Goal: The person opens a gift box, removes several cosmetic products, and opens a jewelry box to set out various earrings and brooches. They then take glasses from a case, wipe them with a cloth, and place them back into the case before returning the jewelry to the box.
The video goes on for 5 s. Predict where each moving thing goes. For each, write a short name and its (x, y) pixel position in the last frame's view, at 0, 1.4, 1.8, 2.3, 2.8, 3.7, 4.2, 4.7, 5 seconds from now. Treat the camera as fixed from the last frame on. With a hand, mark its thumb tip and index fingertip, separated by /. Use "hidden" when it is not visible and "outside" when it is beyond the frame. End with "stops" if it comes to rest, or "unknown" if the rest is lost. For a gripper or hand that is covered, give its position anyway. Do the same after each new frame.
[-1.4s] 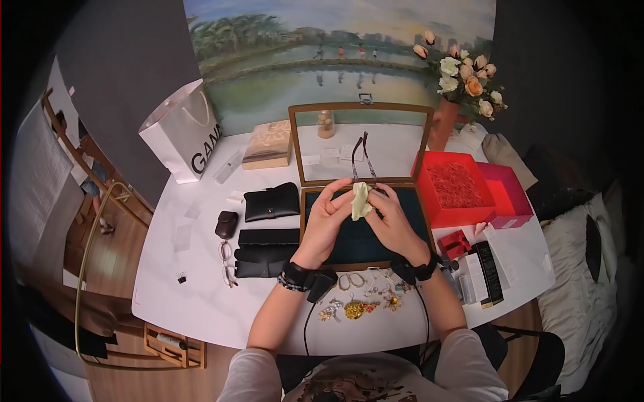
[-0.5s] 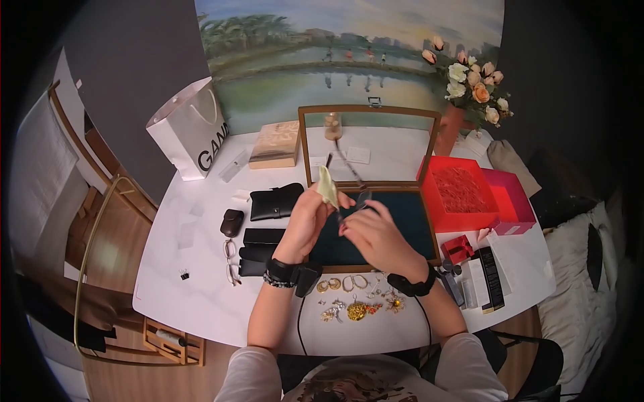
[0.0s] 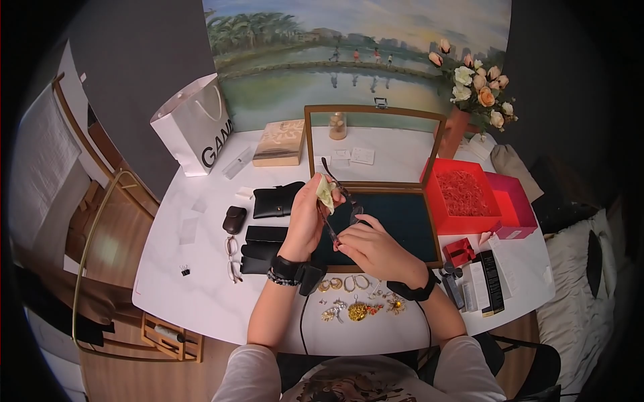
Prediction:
purple patterned eyeglasses: (344, 218) (382, 192) (374, 209) (377, 230) (423, 219) (434, 208) (399, 205) (400, 206) (408, 216)
pale yellow cleaning cloth: (325, 193) (374, 214) (350, 210) (351, 214) (372, 224) (392, 254) (382, 242) (386, 246) (381, 252)
left hand: (320, 176)/(337, 179) (372, 197)/(384, 188) (353, 190)/(369, 192) (356, 192)/(375, 188) (361, 198)/(371, 191) (399, 236)/(399, 241) (381, 213)/(397, 228) (386, 216)/(402, 237) (388, 225)/(394, 233)
right hand: (345, 247)/(344, 246) (377, 218)/(375, 210) (366, 231)/(368, 219) (361, 249)/(374, 243) (431, 198)/(416, 208) (453, 178)/(441, 174) (404, 200)/(397, 198) (406, 201)/(397, 201) (418, 200)/(413, 194)

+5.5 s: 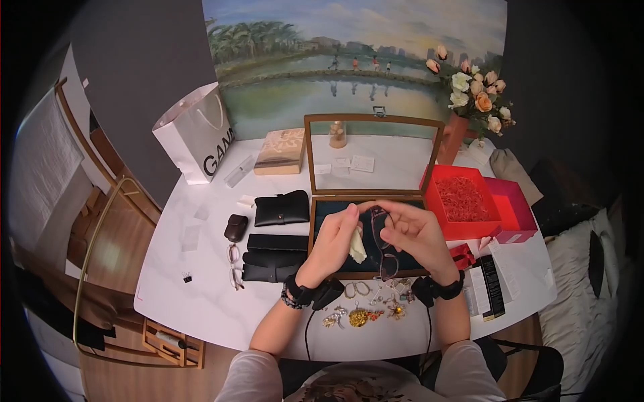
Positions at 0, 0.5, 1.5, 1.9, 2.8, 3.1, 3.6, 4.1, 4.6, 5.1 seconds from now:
purple patterned eyeglasses: (383, 242) (391, 218) (383, 208) (367, 212) (373, 214) (372, 221) (360, 224) (368, 206) (369, 211) (368, 203)
pale yellow cleaning cloth: (357, 244) (351, 239) (308, 223) (310, 223) (316, 224) (327, 233) (326, 232) (320, 230) (329, 231) (333, 238)
black leather glasses case: (282, 208) (282, 208) (282, 208) (283, 210) (364, 230) (365, 245) (357, 243) (355, 239) (365, 236) (373, 224)
left hand: (357, 207)/(374, 212) (361, 206)/(358, 210) (322, 201)/(319, 192) (262, 202)/(257, 197) (330, 193)/(329, 194) (343, 201)/(343, 209) (334, 195)/(335, 204) (328, 192)/(330, 200) (334, 194)/(339, 201) (343, 205)/(341, 197)
right hand: (383, 234)/(380, 196) (394, 215)/(397, 193) (406, 205)/(408, 197) (391, 214)/(386, 195) (398, 227)/(396, 203) (395, 232)/(390, 210) (372, 238)/(378, 216) (377, 225)/(372, 217) (380, 225)/(381, 205) (381, 216)/(385, 189)

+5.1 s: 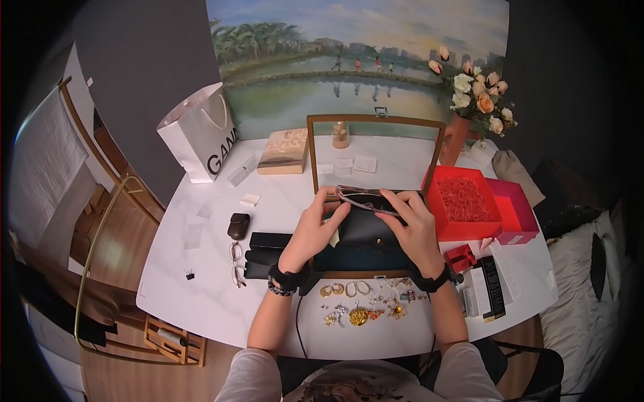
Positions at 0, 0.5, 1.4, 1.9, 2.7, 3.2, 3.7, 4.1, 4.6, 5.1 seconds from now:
purple patterned eyeglasses: (368, 202) (358, 223) (384, 210) (377, 214) hidden hidden hidden hidden hidden hidden
pale yellow cleaning cloth: (334, 236) (335, 238) (345, 245) (352, 249) (323, 239) (332, 233) (326, 236) (326, 235) stops
black leather glasses case: (370, 221) (361, 231) (370, 216) (375, 208) (374, 209) (375, 207) (363, 198) (380, 240) (365, 217) (357, 193)
left hand: (344, 204)/(342, 196) (346, 219)/(348, 218) (342, 220)/(346, 202) (354, 227)/(357, 197) (341, 207)/(330, 177) (346, 210)/(348, 192) (338, 201)/(333, 193) (371, 235)/(366, 218) (350, 211)/(341, 202) (339, 196)/(333, 188)
right hand: (381, 215)/(385, 189) (371, 229)/(370, 204) (396, 220)/(407, 202) (384, 218)/(389, 197) (405, 201)/(410, 180) (402, 201)/(407, 186) (391, 216)/(376, 215) (413, 195)/(393, 200) (384, 214)/(386, 210) (416, 184)/(369, 198)

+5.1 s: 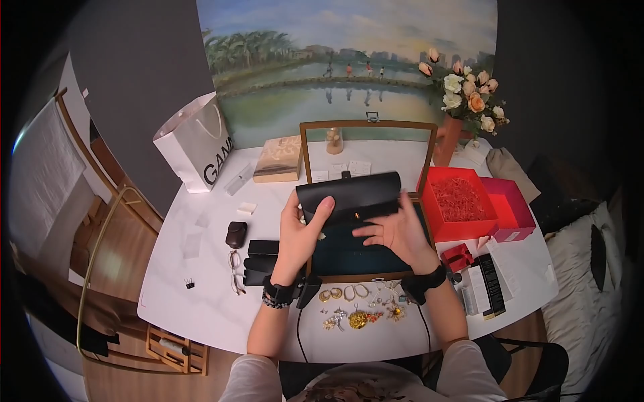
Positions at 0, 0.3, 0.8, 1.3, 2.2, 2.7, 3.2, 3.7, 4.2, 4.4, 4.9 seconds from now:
pale yellow cleaning cloth: (320, 236) hidden hidden hidden hidden (321, 241) (306, 262) hidden hidden hidden hidden
black leather glasses case: (350, 198) (367, 221) (361, 224) (361, 225) (355, 221) (352, 217) (341, 232) (272, 212) (276, 217) (276, 216) (282, 216)
black leather glasses case: (262, 270) (262, 270) (262, 270) (262, 270) (262, 270) (262, 270) (262, 270) (275, 269) (278, 255) stops
long slim black box: (266, 247) (266, 247) (266, 247) (266, 247) (266, 247) (266, 247) (266, 247) (266, 247) (275, 232) stops
left hand: (333, 201)/(326, 194) (349, 216)/(343, 205) (349, 218)/(340, 207) (349, 220)/(339, 200) (342, 210)/(323, 171) (339, 209)/(320, 171) (314, 227)/(300, 197) (277, 285)/(270, 252) (279, 269)/(272, 240) (277, 266)/(271, 238) (267, 238)/(270, 227)
right hand: (408, 186)/(363, 202) (412, 187)/(377, 190) (368, 231)/(373, 203) (365, 238)/(374, 205) (365, 240)/(371, 232) (365, 241)/(376, 231) (354, 255)/(360, 214) (289, 228)/(287, 199) (283, 223)/(275, 208) (289, 215)/(277, 206) (287, 270)/(285, 264)

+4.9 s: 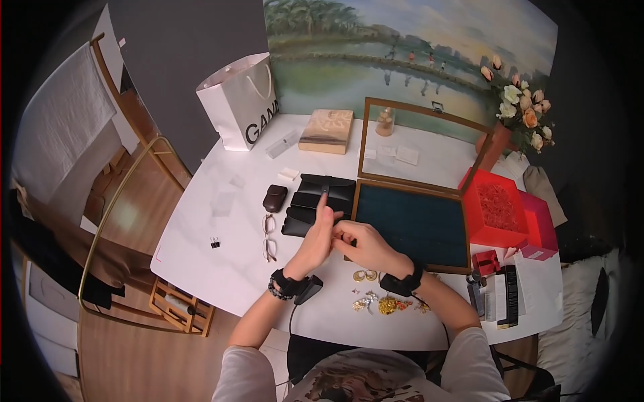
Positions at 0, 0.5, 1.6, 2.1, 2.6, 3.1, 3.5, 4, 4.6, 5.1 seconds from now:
pale yellow cleaning cloth: hidden (416, 217) (448, 209) (437, 213) (446, 227) (447, 240) (444, 224) (454, 213) (434, 197) (436, 209)
thin clear-framed eyeglasses: (270, 238) (273, 241) (440, 195) (421, 214) (432, 213) (437, 221) (420, 217) (417, 205) (432, 214) (433, 210)
left hand: (322, 208)/(321, 197) (277, 236)/(263, 226) (428, 193)/(436, 187) (426, 210)/(428, 208) (443, 229)/(444, 215) (439, 233)/(434, 231) (425, 207)/(427, 208) (415, 194)/(415, 181) (430, 213)/(430, 191) (426, 199)/(431, 195)
right hand: (335, 244)/(334, 238) (428, 213)/(426, 209) (459, 208)/(460, 183) (451, 201)/(458, 179) (443, 200)/(451, 189) (447, 201)/(453, 183) (444, 211)/(444, 199) (462, 195)/(460, 197) (435, 206)/(437, 200) (431, 208)/(443, 182)

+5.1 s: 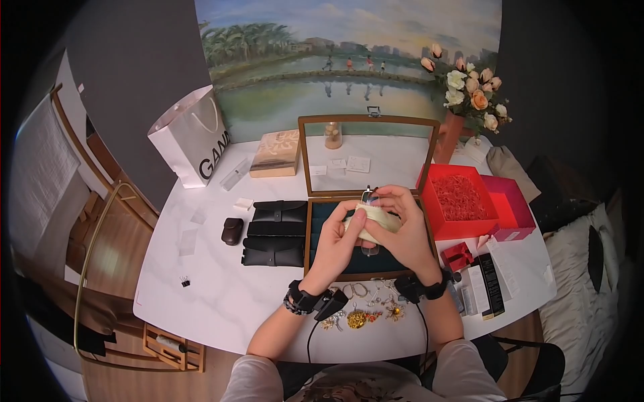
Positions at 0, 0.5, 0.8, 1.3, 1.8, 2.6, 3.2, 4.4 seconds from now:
pale yellow cleaning cloth: (374, 220) (370, 234) (349, 228) (360, 235) (350, 222) (355, 218) (358, 216) (361, 220)
thin clear-framed eyeglasses: (369, 222) (360, 234) (354, 220) (361, 226) (361, 217) hidden hidden hidden
left hand: (360, 212)/(368, 206) (356, 213)/(364, 218) (337, 203)/(346, 210) (347, 212)/(353, 223) (342, 204)/(351, 214) (354, 209)/(373, 213) (350, 208)/(355, 202) (355, 209)/(373, 202)
right hand: (369, 220)/(377, 190) (379, 213)/(375, 206) (365, 245)/(362, 245) (369, 224)/(359, 219) (373, 218)/(375, 216) (363, 219)/(358, 215) (364, 218)/(358, 214) (360, 221)/(355, 215)

